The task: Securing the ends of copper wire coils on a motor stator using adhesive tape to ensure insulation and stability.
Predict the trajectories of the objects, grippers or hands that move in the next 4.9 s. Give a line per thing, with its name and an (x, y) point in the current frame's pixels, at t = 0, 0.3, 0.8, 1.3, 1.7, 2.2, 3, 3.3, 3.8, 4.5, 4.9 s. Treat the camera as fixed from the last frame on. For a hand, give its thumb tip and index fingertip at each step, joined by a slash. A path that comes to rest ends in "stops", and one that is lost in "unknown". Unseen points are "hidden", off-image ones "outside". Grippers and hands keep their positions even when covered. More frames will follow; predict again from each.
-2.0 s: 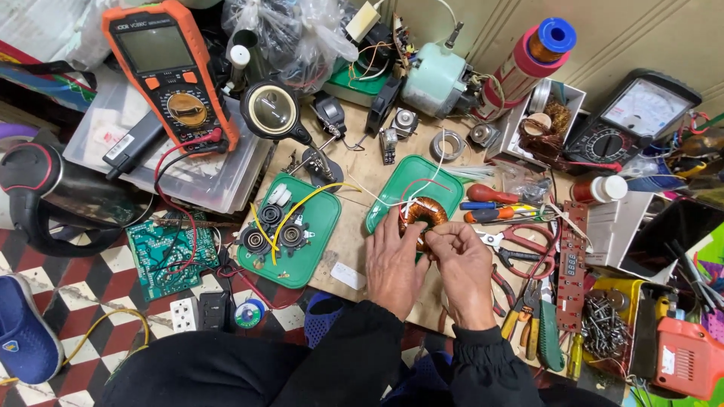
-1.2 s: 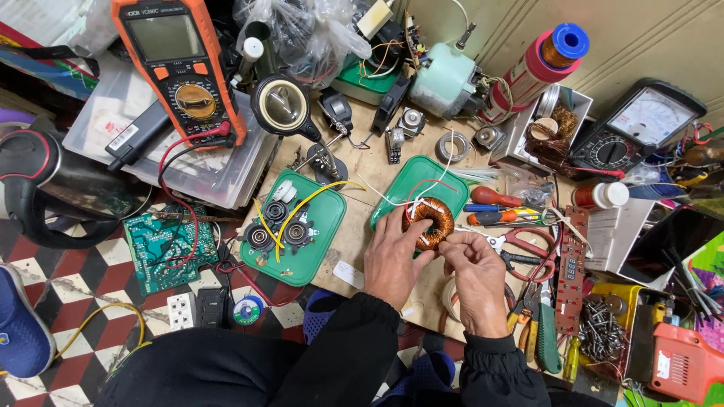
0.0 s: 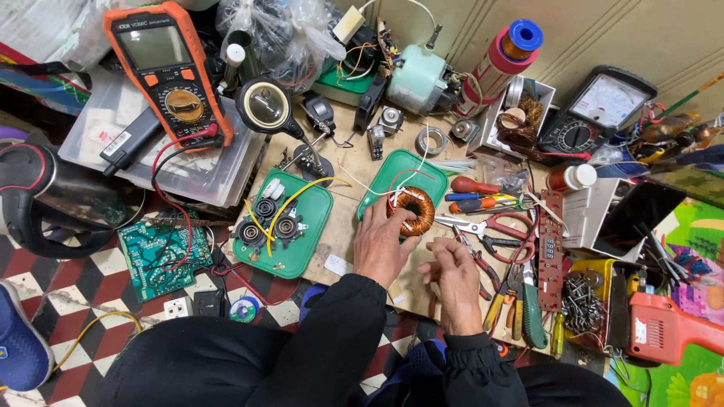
left hand: (417, 240)/(412, 220) (411, 245)/(411, 223) (410, 241)/(411, 221) (408, 245)/(410, 223) (406, 245)/(411, 222) (418, 244)/(410, 221) (416, 243)/(410, 212) (415, 246)/(410, 213) (379, 246)/(392, 204) (408, 238)/(407, 236) (412, 238)/(413, 235)
right hand: (439, 247)/(437, 239) (420, 244)/(419, 247) (422, 251)/(421, 253) (410, 267)/(408, 264) (400, 272)/(402, 274) (443, 230)/(446, 231) (434, 222)/(432, 216) (438, 211)/(437, 208) (403, 255)/(397, 257) (426, 256)/(431, 249) (430, 246)/(433, 243)

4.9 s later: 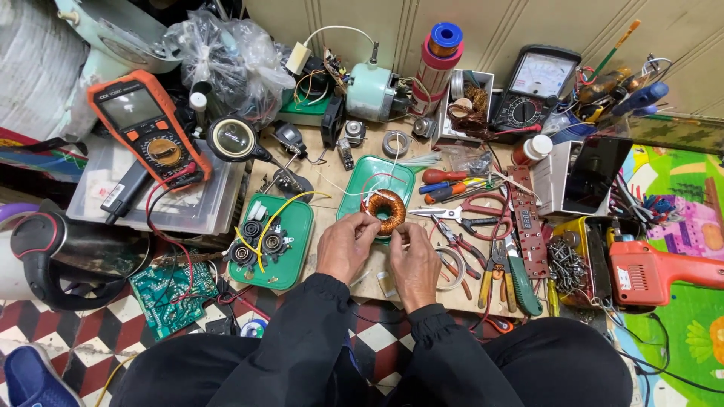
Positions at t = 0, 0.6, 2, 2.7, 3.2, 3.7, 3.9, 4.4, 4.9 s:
left hand: (376, 228)/(378, 226) (378, 224)/(379, 222) (386, 210)/(389, 209) (368, 232)/(369, 234) (380, 245)/(383, 246) (358, 233)/(361, 238) (371, 211)/(378, 218) (360, 178)/(366, 181) (353, 173)/(363, 176)
right hand: (396, 233)/(398, 230) (399, 241)/(402, 246) (394, 241)/(395, 239) (393, 244)/(390, 244) (386, 245)/(384, 245) (391, 241)/(390, 241) (389, 233)/(389, 234) (385, 209)/(386, 211) (379, 198)/(377, 200)

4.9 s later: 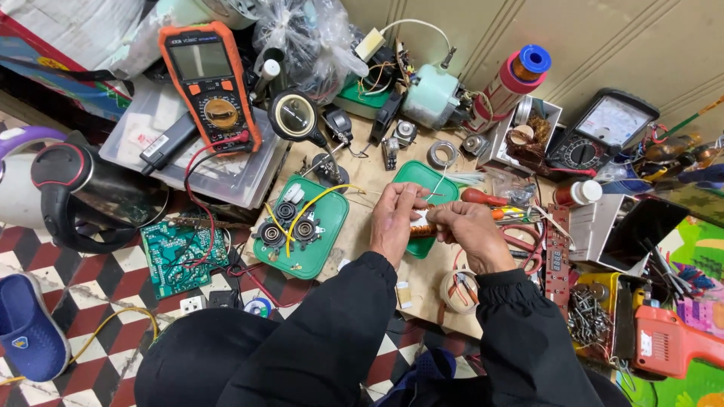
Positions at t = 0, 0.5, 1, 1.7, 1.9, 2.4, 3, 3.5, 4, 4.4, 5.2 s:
left hand: (412, 186)/(419, 190) (396, 183)/(403, 179) (394, 183)/(400, 181) (403, 222)/(408, 221) (397, 230)/(401, 228) (401, 237)/(404, 236) (395, 241)/(399, 239) (397, 243)/(401, 241) (405, 251)/(407, 251) (424, 287)/(421, 288) (421, 255)/(409, 197)
right hand: (432, 217)/(429, 219) (429, 227)/(426, 236) (434, 236)/(429, 240) (425, 252)/(424, 253) (424, 253)/(424, 255) (423, 254)/(422, 256) (423, 255)/(423, 257) (422, 256)/(422, 258) (434, 246)/(434, 247) (428, 258)/(421, 256) (432, 258)/(417, 254)

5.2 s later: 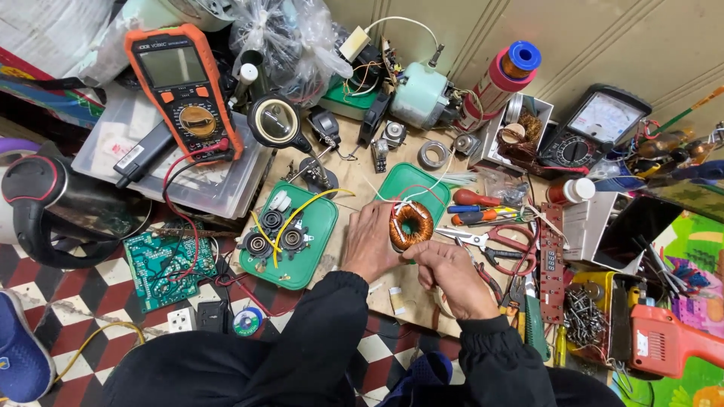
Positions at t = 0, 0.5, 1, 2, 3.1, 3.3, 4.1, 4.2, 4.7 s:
copper-wound toroidal coil with white tape band and lead wires: (411, 226) (421, 254) (443, 348) (421, 303) (413, 299) (413, 301) (426, 316) (424, 317) (427, 330)
left hand: (409, 256)/(396, 197) (421, 280)/(408, 223) (452, 353)/(425, 300) (431, 325)/(399, 264) (426, 324)/(393, 262) (435, 324)/(392, 267) (457, 351)/(423, 288) (455, 344)/(425, 288) (435, 317)/(425, 291)
right hand: (419, 259)/(404, 255) (433, 304)/(416, 300) (431, 399)/(409, 393) (455, 363)/(435, 350) (426, 341)/(408, 342) (451, 313)/(433, 308) (457, 302)/(442, 296) stops

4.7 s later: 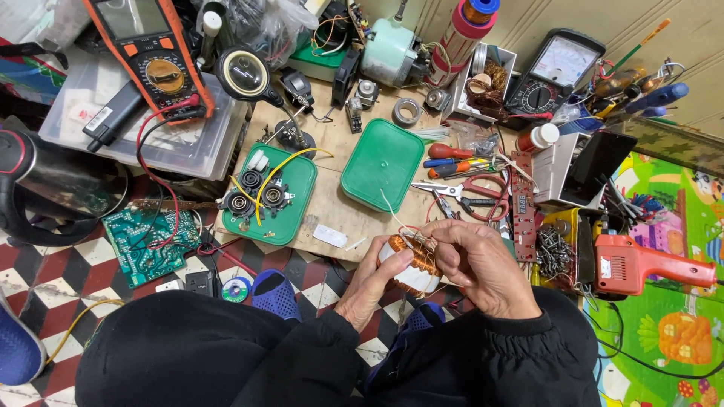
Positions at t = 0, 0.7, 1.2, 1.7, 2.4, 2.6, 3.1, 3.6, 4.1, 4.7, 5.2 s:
copper-wound toroidal coil with white tape band and lead wires: (411, 263) (406, 260) (401, 256) (379, 241) (379, 239) (382, 240) (381, 239) (382, 239) (393, 248) stops
left hand: (418, 252)/(407, 237) (393, 249)/(401, 243) (386, 248)/(377, 238) (382, 244)/(363, 225) (387, 247)/(356, 221) (389, 246)/(361, 222) (390, 248)/(360, 220) (392, 250)/(361, 219) (401, 256)/(375, 226) (391, 248)/(392, 235) (379, 240)/(396, 234)
right hand: (440, 234)/(424, 230) (449, 242)/(447, 220) (422, 268)/(426, 257) (405, 263)/(407, 261) (406, 264)/(404, 270) (408, 264)/(405, 265) (407, 263)/(410, 259) (408, 264)/(408, 261) (430, 252)/(427, 249) (422, 267)/(416, 259) (423, 264)/(423, 242)

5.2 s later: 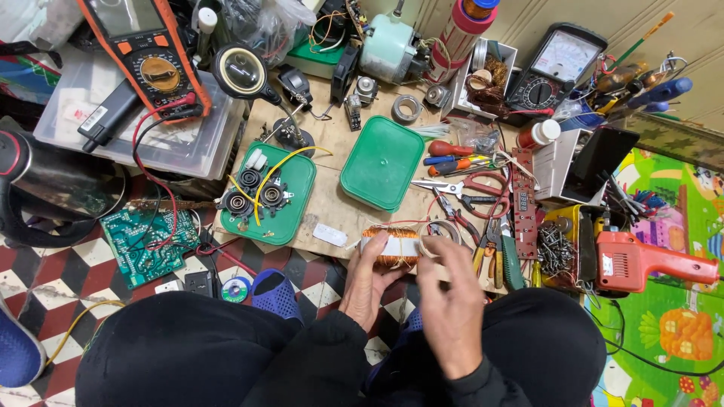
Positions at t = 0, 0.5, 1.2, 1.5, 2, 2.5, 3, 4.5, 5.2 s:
copper-wound toroidal coil with white tape band and lead wires: (391, 248) (385, 243) (401, 252) (404, 254) (406, 252) (419, 250) (415, 253) (398, 228) (389, 228)
left hand: (379, 240)/(396, 232) (375, 238)/(388, 234) (399, 238)/(399, 223) (403, 242)/(403, 227) (412, 229)/(389, 211) (412, 261)/(418, 226) (425, 278)/(406, 225) (394, 244)/(385, 205) (396, 243)/(384, 210)
right hand: (424, 264)/(423, 242) (389, 289)/(385, 252) (410, 221)/(408, 228) (408, 214)/(405, 229) (407, 210)/(404, 227) (439, 213)/(427, 213) (432, 218)/(422, 222) (428, 258)/(414, 263) (412, 262)/(400, 259)

